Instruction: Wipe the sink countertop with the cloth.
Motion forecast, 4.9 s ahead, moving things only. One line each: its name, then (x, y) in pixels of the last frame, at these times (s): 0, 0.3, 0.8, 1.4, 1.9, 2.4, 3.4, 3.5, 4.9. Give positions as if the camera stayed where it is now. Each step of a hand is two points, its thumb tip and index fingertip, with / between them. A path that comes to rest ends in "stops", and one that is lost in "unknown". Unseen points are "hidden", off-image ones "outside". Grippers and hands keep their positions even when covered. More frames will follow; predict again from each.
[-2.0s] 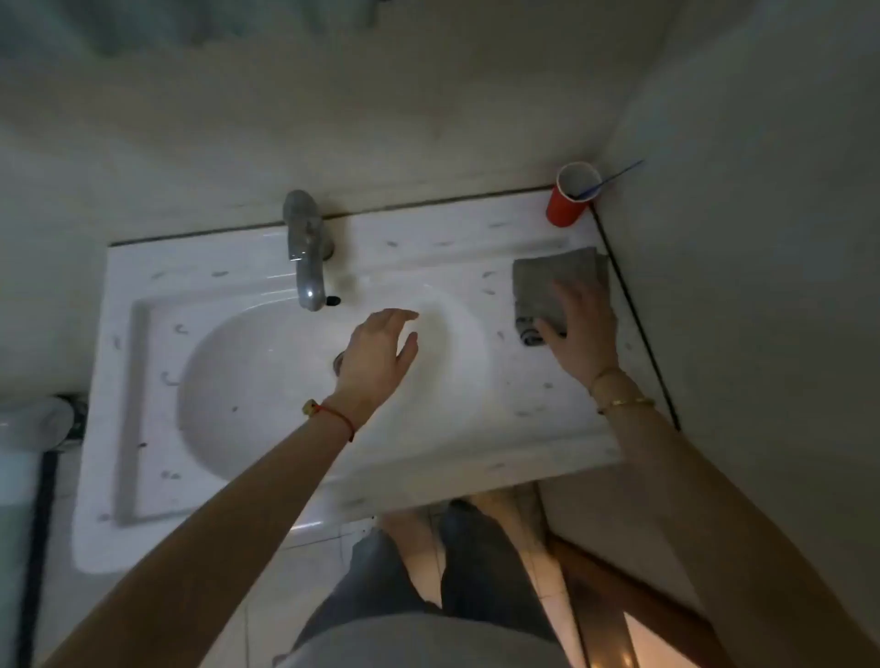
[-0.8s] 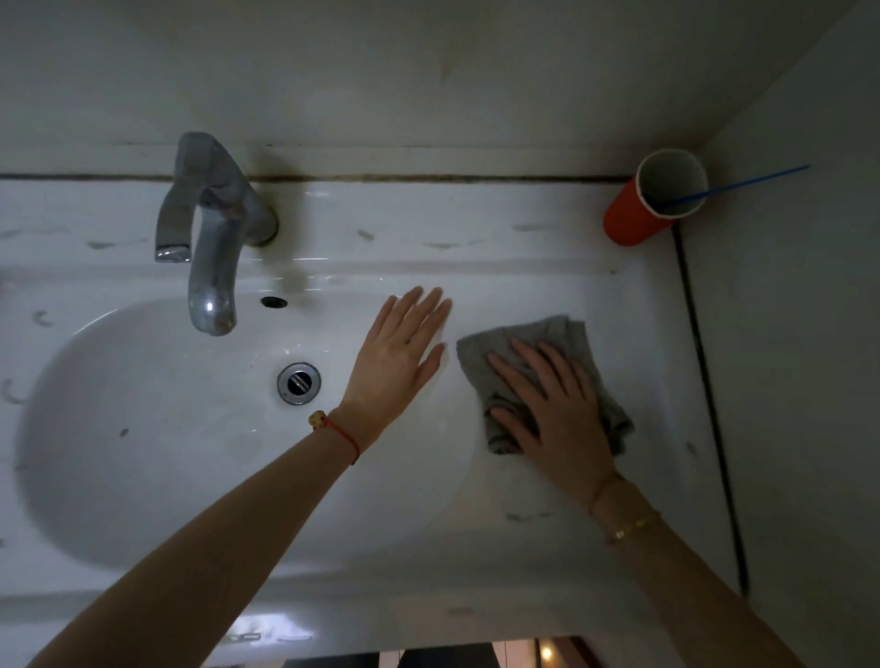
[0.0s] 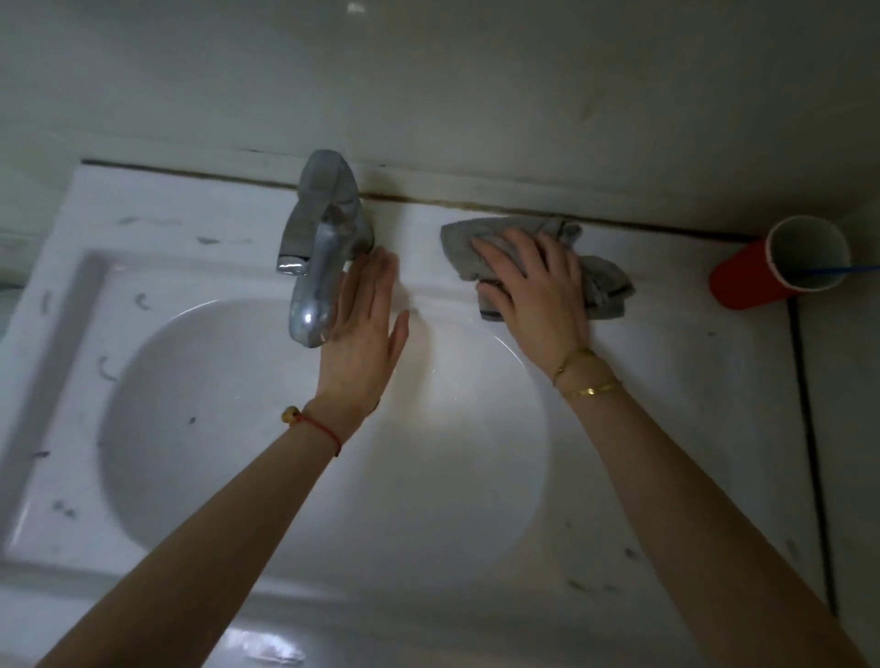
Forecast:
gray cloth: (529, 264) (527, 266) (546, 266) (570, 278) (559, 270) (596, 275) (632, 343) (653, 389) (681, 390)
left hand: (398, 305)/(382, 255) (391, 301)/(380, 256) (394, 303)/(380, 255) (452, 288)/(441, 241) (451, 286)/(442, 241) (451, 284)/(441, 241) (472, 297)/(466, 246) (523, 334)/(533, 287) (557, 385)/(581, 346)
right hand: (487, 283)/(487, 245) (483, 280)/(488, 244) (500, 270)/(509, 240) (525, 288)/(530, 251) (524, 284)/(527, 246) (557, 285)/(570, 249) (601, 357)/(611, 312) (629, 388)/(632, 356) (655, 378)/(675, 349)

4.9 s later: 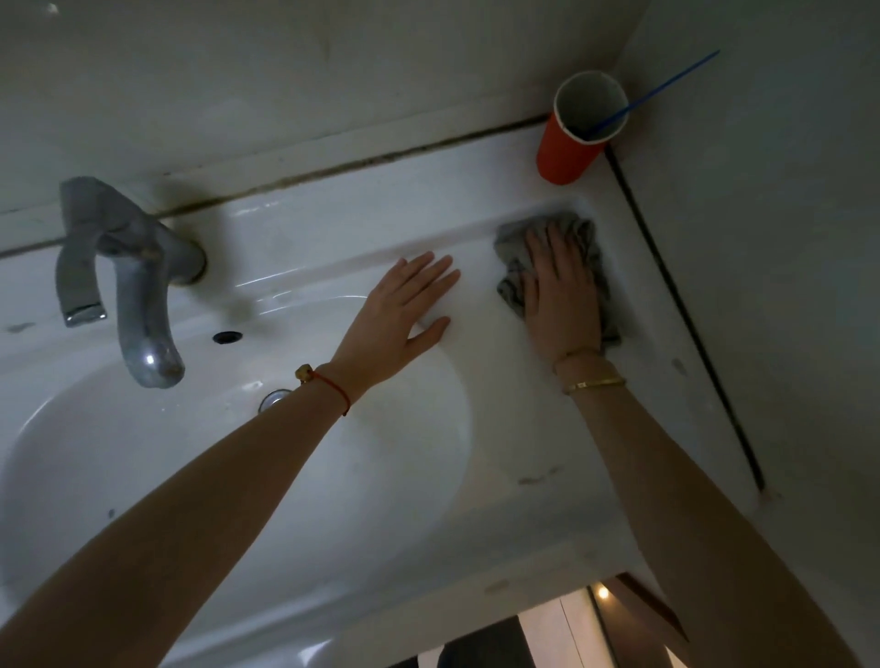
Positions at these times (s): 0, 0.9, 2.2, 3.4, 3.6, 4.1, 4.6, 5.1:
gray cloth: (553, 270) (551, 331) (689, 415) (527, 456) (566, 419) (674, 511) (643, 550) (648, 530)
left hand: (445, 313)/(451, 269) (447, 314)/(451, 269) (520, 371)/(534, 321) (488, 377)/(501, 326) (487, 379)/(500, 327) (537, 423)/(554, 372) (560, 445)/(585, 394) (559, 446)/(584, 393)
right hand: (526, 270)/(536, 237) (518, 339)/(520, 298) (676, 434)/(682, 383) (496, 470)/(499, 414) (527, 423)/(548, 373) (669, 551)/(711, 500) (609, 534)/(675, 549) (611, 513)/(697, 556)

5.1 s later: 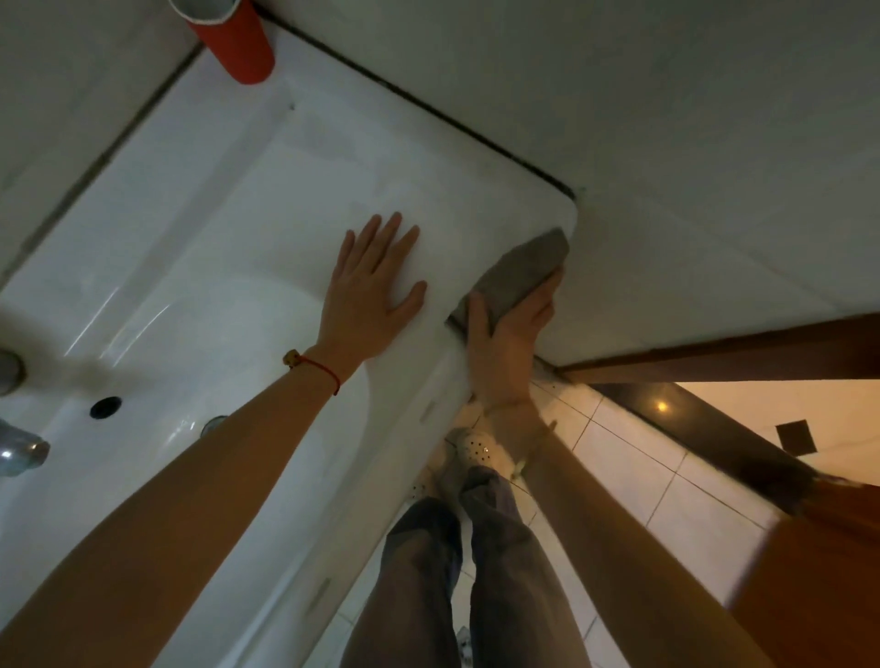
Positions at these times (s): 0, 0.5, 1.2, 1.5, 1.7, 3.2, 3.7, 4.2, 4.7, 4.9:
gray cloth: (510, 282) (526, 257) (486, 313) (426, 394) (439, 379) (513, 270) (534, 229) (500, 283) (362, 503) (362, 501)
left hand: (419, 279)/(408, 225) (418, 277)/(407, 224) (388, 323)/(382, 273) (379, 339)/(375, 287) (379, 337)/(375, 286) (413, 285)/(399, 235) (413, 285)/(400, 235) (408, 295)/(397, 248) (286, 487)/(291, 428) (252, 608)/(270, 540)
right hand: (473, 291)/(558, 273) (488, 263)/(574, 242) (440, 327)/(535, 304) (380, 417)/(468, 378) (393, 396)/(477, 354) (469, 290)/(552, 255) (497, 242)/(574, 213) (464, 290)/(540, 255) (311, 515)/(399, 457) (306, 520)/(404, 451)

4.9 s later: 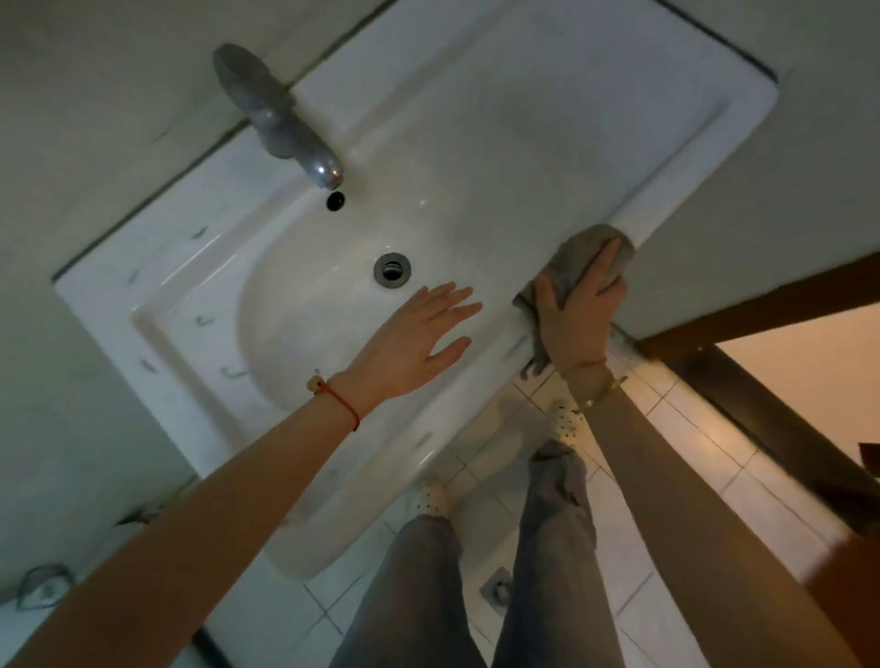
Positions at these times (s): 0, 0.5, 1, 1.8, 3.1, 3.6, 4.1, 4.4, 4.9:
gray cloth: (572, 275) (564, 283) (541, 306) (522, 321) (364, 469) (404, 434) (422, 414) (286, 410) (273, 418)
left hand: (466, 342)/(475, 308) (439, 381)/(454, 348) (439, 379)/(453, 348) (340, 393)/(358, 358) (244, 440)/(268, 403) (246, 439)/(266, 402) (247, 439)/(264, 399) (195, 406)/(184, 356) (174, 400)/(134, 376)
right hand: (537, 268)/(608, 249) (525, 282)/(599, 253) (499, 300)/(579, 272) (484, 316)/(559, 294) (338, 459)/(392, 425) (368, 434)/(417, 398) (392, 412)/(433, 381) (252, 414)/(267, 363) (275, 432)/(245, 398)

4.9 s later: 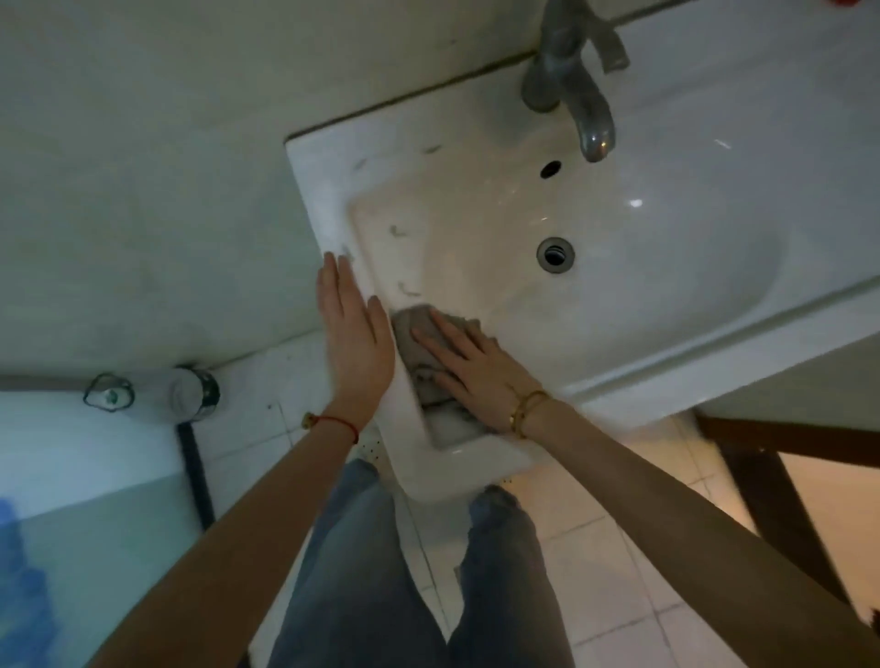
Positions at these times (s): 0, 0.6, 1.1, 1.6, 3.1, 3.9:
gray cloth: (437, 353) (427, 320) (428, 325) (422, 313) (382, 161) (416, 148)
left hand: (368, 299)/(339, 262) (366, 292)/(341, 259) (363, 295)/(338, 262) (363, 297)/(339, 259) (321, 178)/(329, 144) (321, 179)/(327, 141)
right hand: (435, 366)/(419, 323) (413, 347)/(400, 296) (411, 348)/(405, 296) (412, 335)/(401, 285) (356, 177)/(364, 145) (386, 161)/(397, 131)

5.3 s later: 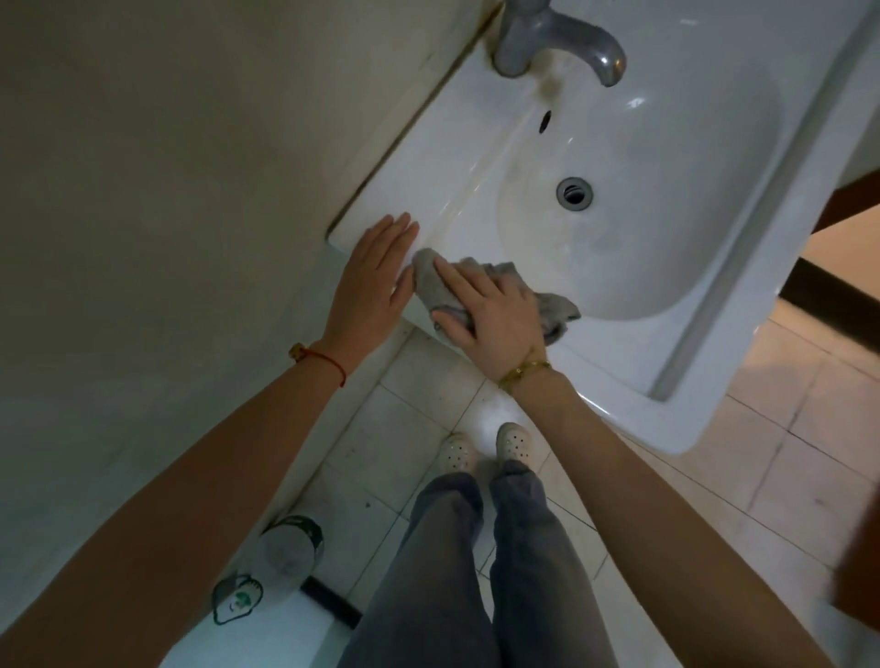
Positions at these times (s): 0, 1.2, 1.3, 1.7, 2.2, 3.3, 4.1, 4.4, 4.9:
gray cloth: (484, 296) (693, 360) (701, 343) (776, 267) (787, 241) (784, 202) (622, 310) (542, 264) (504, 246)
left hand: (411, 262)/(410, 224) (534, 329)/(500, 289) (546, 335)/(510, 295) (593, 358)/(539, 341) (596, 363)/(545, 340) (599, 358)/(550, 338) (579, 362)/(530, 365) (573, 344)/(520, 350) (521, 312)/(469, 311)
right hand: (438, 313)/(444, 265) (669, 380)/(667, 370) (665, 356)/(669, 353) (747, 291)/(730, 284) (757, 267)/(742, 256) (770, 231)/(739, 226) (625, 332)/(581, 333) (543, 287)/(502, 275) (508, 273)/(473, 255)

